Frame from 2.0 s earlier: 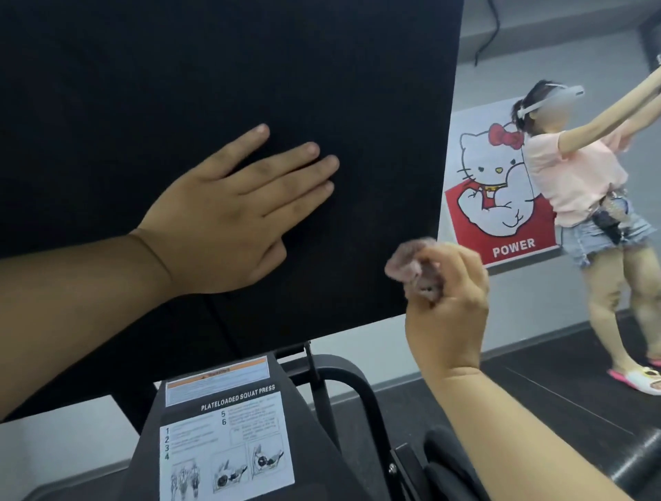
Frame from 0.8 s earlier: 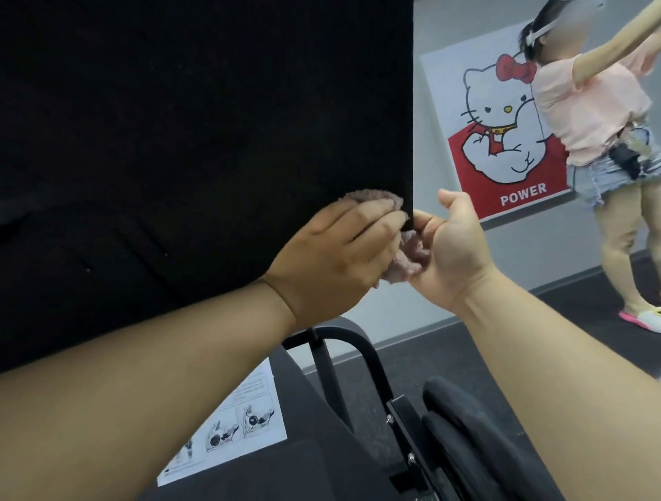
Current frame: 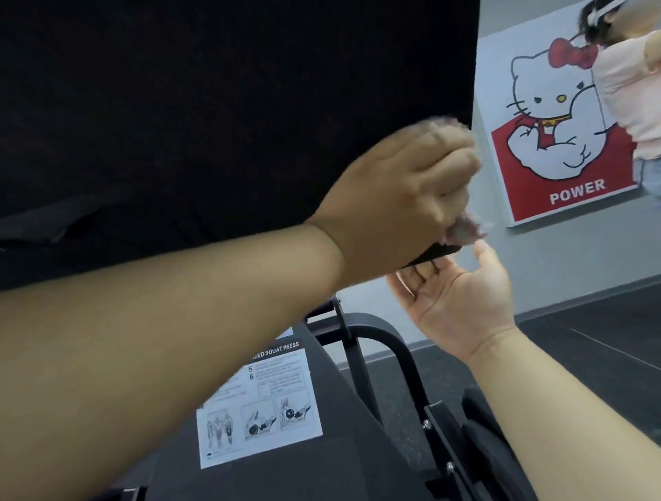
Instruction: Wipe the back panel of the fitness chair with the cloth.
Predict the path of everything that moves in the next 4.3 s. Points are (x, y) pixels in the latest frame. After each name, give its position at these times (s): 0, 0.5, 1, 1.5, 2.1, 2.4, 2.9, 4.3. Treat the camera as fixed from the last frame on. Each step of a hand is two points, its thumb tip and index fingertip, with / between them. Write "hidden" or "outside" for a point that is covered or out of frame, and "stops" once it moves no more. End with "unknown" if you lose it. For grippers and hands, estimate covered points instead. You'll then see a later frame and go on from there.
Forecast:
pink cloth: (458, 184) (414, 216) (320, 251) (249, 236) (215, 283) (138, 208) (56, 247) (23, 359)
left hand: (456, 182)/(451, 177) (411, 226)/(404, 211) (303, 258)/(316, 242) (224, 277)/(237, 255) (187, 313)/(227, 297) (110, 235)/(146, 220) (23, 304)/(80, 276) (2, 375)/(42, 372)
right hand: (476, 236)/(421, 232) (441, 262)/(388, 258) (421, 264)/(352, 255) (367, 278)/(295, 264) (323, 301)/(262, 295) (300, 302)/(244, 303) (236, 322)/(194, 322) (148, 346)/(112, 329)

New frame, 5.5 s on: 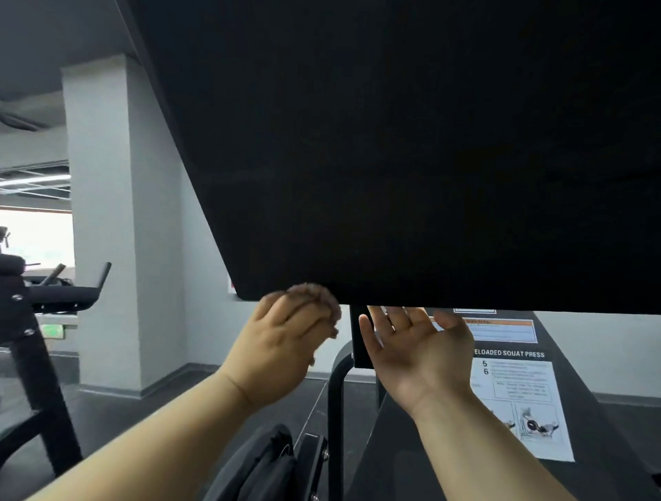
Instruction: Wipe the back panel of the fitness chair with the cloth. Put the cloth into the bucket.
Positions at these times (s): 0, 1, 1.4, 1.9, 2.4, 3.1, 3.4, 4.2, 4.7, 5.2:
pink cloth: (315, 302) (260, 296) (241, 275) (479, 309) (601, 484) outside outside hidden hidden hidden
left hand: (320, 313)/(330, 324) (250, 313)/(250, 292) (236, 285)/(230, 270) (471, 322)/(487, 313) (573, 481)/(534, 451) outside outside unknown
right hand: (424, 307)/(394, 283) (374, 309)/(350, 285) (388, 318)/(357, 297) (527, 329)/(488, 312) (659, 483)/(637, 472) outside outside unknown

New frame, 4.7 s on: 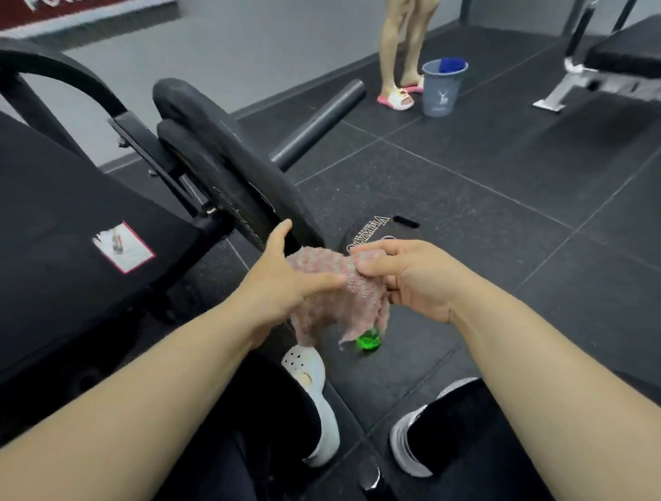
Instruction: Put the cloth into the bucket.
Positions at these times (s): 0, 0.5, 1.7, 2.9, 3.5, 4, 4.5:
pink cloth: (339, 294) (321, 328) (454, 266) hidden hidden hidden hidden
green spray bottle: (368, 338) (368, 338) (516, 256) hidden hidden hidden hidden
left hand: (349, 281)/(309, 230) (313, 312)/(309, 317) (453, 234)/(447, 242) unknown
right hand: (357, 272)/(346, 257) (370, 312)/(385, 300) (542, 214)/(534, 229) unknown

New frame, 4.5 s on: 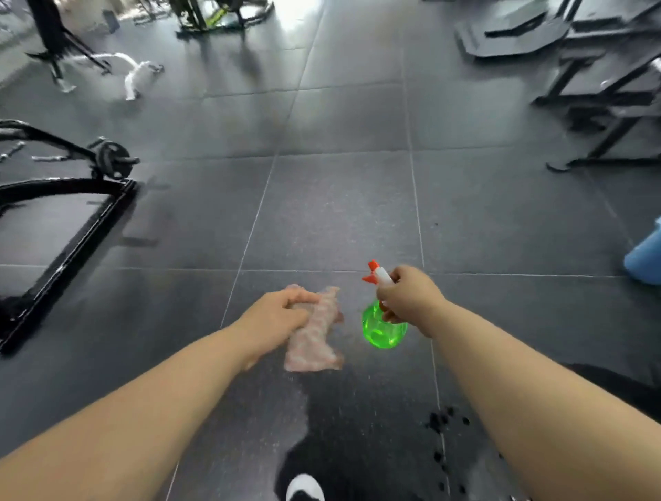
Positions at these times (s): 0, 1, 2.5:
pink cloth: (314, 333) (560, 159) outside
green spray bottle: (383, 316) (616, 192) outside
left hand: (306, 317)/(325, 304) (576, 143)/(589, 143) outside
right hand: (382, 292)/(383, 290) (634, 180)/(642, 178) outside

